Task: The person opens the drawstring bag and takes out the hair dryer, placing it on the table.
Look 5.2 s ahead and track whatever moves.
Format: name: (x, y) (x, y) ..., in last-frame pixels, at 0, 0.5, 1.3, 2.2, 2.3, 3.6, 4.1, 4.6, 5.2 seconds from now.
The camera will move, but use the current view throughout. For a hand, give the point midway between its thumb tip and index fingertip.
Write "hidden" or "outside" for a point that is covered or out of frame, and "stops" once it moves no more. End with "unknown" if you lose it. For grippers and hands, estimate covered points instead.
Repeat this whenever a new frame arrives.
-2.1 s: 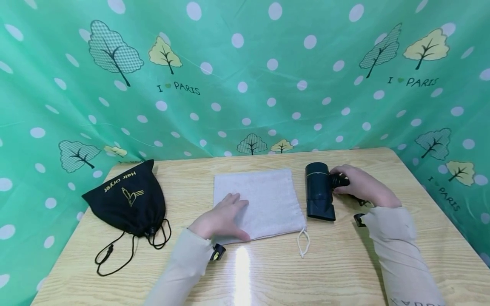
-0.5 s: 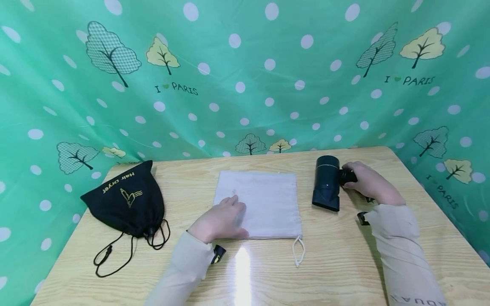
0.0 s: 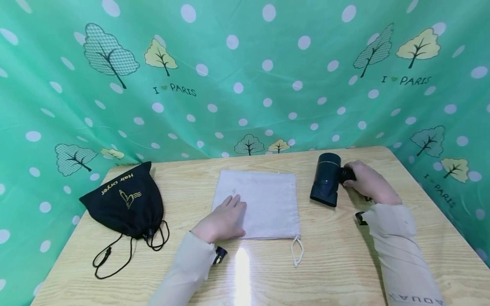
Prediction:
light gray drawstring bag: (256, 204) (257, 205) (259, 204) (262, 205) (262, 205) (264, 205) (265, 205) (268, 204) (270, 202)
dark green hair dryer: (330, 176) (330, 175) (331, 174) (334, 169) (334, 168) (336, 166) stops
left hand: (242, 219) (244, 217) (251, 222) (254, 222) (254, 222) (254, 228) (253, 227) (252, 220) (246, 218)
right hand: (344, 174) (343, 174) (344, 173) (349, 171) (349, 170) (353, 169) (353, 168) (355, 169) (358, 172)

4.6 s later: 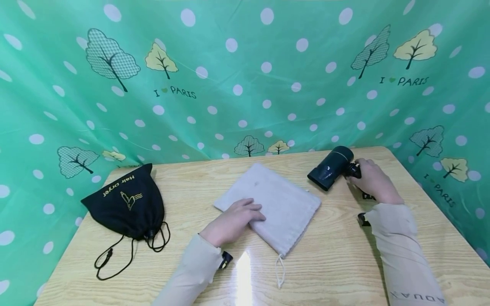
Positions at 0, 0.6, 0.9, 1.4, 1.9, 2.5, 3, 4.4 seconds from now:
light gray drawstring bag: (268, 205) (270, 203) (271, 203) (276, 203) (277, 203) (283, 201) stops
left hand: (252, 221) (246, 218) (250, 220) (253, 217) (257, 223) (264, 222) (265, 219) (228, 202)
right hand: (354, 170) (357, 172) (358, 171) (358, 171) (360, 175) (363, 174) (362, 170) (275, 174)

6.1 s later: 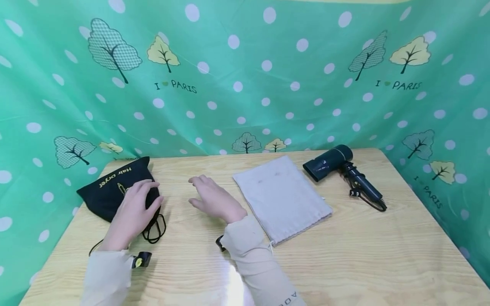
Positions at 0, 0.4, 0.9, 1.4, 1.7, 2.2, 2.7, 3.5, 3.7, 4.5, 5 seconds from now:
black drawstring bag with gold print: (122, 192) (122, 192) (122, 192) (122, 192) (122, 192) (125, 190) (136, 186) (137, 186) (140, 186) (149, 184) (148, 183)
left hand: (156, 192) (138, 186) (123, 191) (127, 196) (130, 197) (133, 197) (141, 194) (144, 193) (145, 194) (151, 194) (134, 195)
right hand: (185, 192) (170, 202) (150, 207) (140, 216) (141, 218) (147, 217) (152, 216) (155, 210) (157, 211) (160, 212) (158, 196)

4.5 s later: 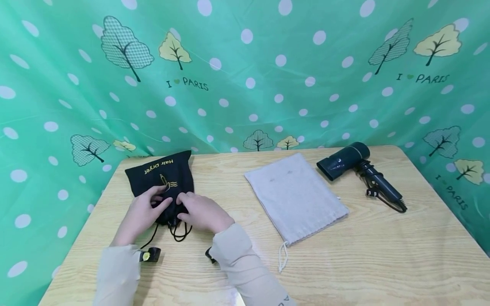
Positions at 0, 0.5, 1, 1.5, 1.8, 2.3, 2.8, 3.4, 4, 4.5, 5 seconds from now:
black drawstring bag with gold print: (162, 183) (161, 182) (161, 182) (165, 184) (169, 185) (171, 184) (171, 184) (179, 185) stops
left hand: (164, 192) (148, 193) (153, 199) (156, 200) (159, 200) (159, 194) (167, 189) (174, 190) (173, 192) (160, 209) (163, 217)
right hand: (173, 211) (171, 195) (171, 202) (173, 203) (174, 204) (169, 197) (171, 199) (176, 200) (175, 202) (185, 221) (182, 225)

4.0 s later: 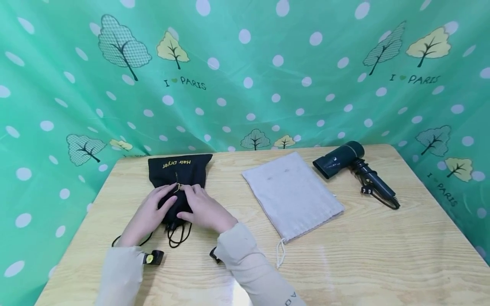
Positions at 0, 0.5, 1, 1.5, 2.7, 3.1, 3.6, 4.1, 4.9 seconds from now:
left hand: (171, 191) (158, 208) (161, 217) (162, 219) (160, 220) (155, 221) stops
right hand: (174, 201) (183, 220) (180, 224) (178, 222) (182, 223) (185, 221) (181, 221) (187, 219) (186, 218)

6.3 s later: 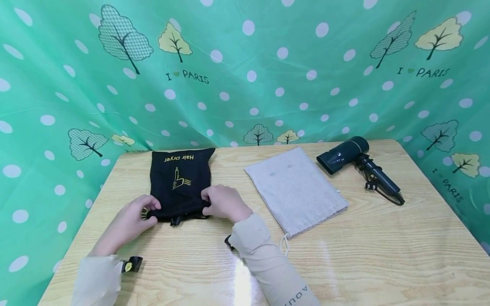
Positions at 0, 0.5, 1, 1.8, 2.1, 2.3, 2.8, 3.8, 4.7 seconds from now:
left hand: (151, 215) (151, 212) (147, 214) (152, 219) (157, 217) (158, 208) (170, 207) (175, 211) (182, 214)
right hand: (205, 209) (203, 207) (205, 206) (205, 198) (203, 197) (198, 195) (183, 191) (182, 197) (186, 197)

